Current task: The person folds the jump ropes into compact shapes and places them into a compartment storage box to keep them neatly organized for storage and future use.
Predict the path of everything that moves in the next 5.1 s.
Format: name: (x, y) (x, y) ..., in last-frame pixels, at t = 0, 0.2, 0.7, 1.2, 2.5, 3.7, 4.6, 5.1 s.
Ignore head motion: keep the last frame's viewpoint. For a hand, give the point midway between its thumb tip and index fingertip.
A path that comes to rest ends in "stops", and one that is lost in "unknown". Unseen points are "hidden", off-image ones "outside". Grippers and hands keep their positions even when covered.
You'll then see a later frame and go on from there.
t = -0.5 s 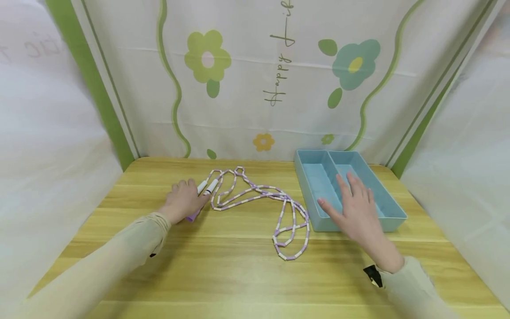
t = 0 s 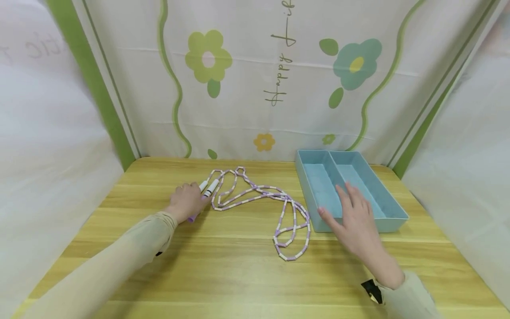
left hand: (201, 199) (200, 202) (197, 205) (199, 203) (212, 206) (237, 210) (238, 209) (232, 205)

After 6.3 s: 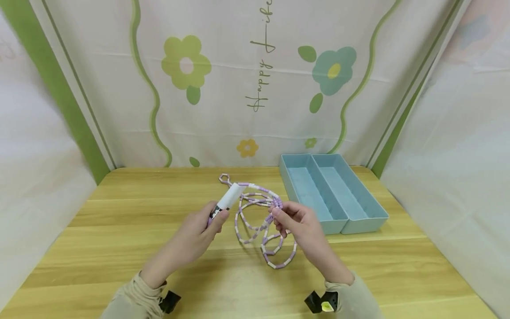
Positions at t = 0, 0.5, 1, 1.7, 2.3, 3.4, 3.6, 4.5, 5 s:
purple and white beaded jump rope: (250, 206) (253, 208) (246, 204) (243, 204) (242, 209) (229, 203) (226, 203) (247, 222) (251, 232)
left hand: (225, 218) (243, 222) (243, 219) (237, 218) (239, 223) (226, 214) (223, 211) (228, 240) (233, 249)
right hand: (271, 216) (263, 212) (250, 209) (248, 208) (244, 215) (222, 233) (216, 256) (253, 218) (241, 216)

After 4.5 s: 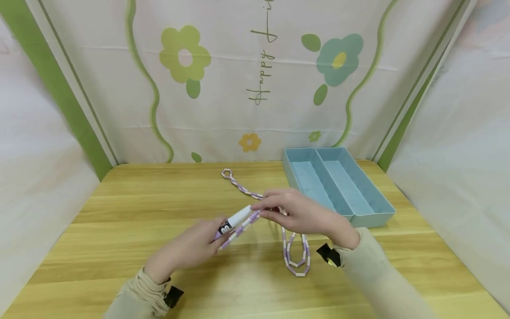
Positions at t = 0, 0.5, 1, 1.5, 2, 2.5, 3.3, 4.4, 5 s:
purple and white beaded jump rope: (249, 220) (254, 229) (254, 227) (251, 218) (236, 203) (234, 209) (236, 219) (240, 233) (247, 234)
left hand: (230, 237) (235, 247) (237, 236) (238, 223) (226, 209) (224, 213) (233, 223) (239, 235) (238, 235)
right hand: (255, 216) (243, 213) (245, 217) (256, 211) (252, 221) (242, 239) (238, 240) (238, 235) (245, 227)

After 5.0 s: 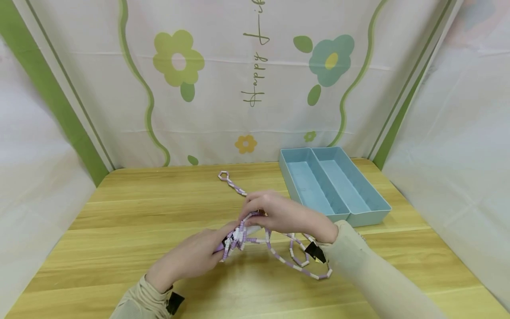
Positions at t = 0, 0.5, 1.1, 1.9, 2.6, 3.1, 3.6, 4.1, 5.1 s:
purple and white beaded jump rope: (243, 235) (245, 240) (250, 237) (249, 231) (238, 212) (232, 208) (233, 208) (237, 217) (233, 239)
left hand: (234, 236) (235, 247) (240, 239) (239, 237) (232, 222) (226, 219) (225, 220) (229, 228) (234, 239)
right hand: (241, 228) (239, 229) (244, 222) (250, 225) (246, 241) (233, 243) (237, 245) (246, 248) (236, 253)

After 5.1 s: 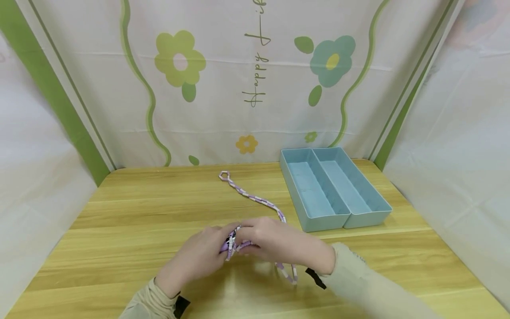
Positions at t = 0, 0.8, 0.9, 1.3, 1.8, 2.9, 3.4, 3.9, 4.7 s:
purple and white beaded jump rope: (233, 239) (248, 245) (248, 245) (248, 245) (249, 247) (250, 251) (256, 250) stops
left hand: (234, 239) (237, 246) (237, 245) (237, 245) (234, 255) (242, 255) (241, 257) (242, 258) (253, 263)
right hand: (237, 253) (244, 239) (244, 238) (243, 237) (244, 234) (245, 239) (250, 238) stops

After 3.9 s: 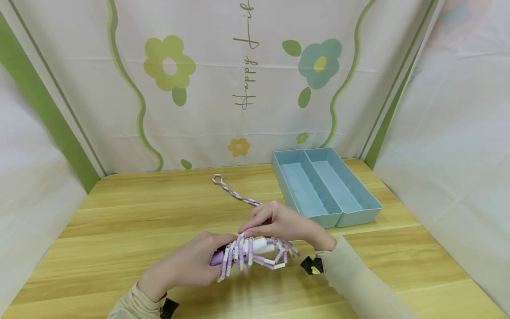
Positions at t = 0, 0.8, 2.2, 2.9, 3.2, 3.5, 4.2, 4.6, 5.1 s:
purple and white beaded jump rope: (247, 249) (248, 248) (243, 233) (236, 218) (234, 217) (235, 221) (238, 231) (236, 231) (231, 227)
left hand: (234, 260) (245, 264) (243, 240) (236, 226) (234, 224) (235, 229) (238, 239) (235, 238) (230, 233)
right hand: (243, 237) (243, 236) (255, 233) (244, 240) (243, 254) (241, 260) (241, 261) (241, 260) (243, 253)

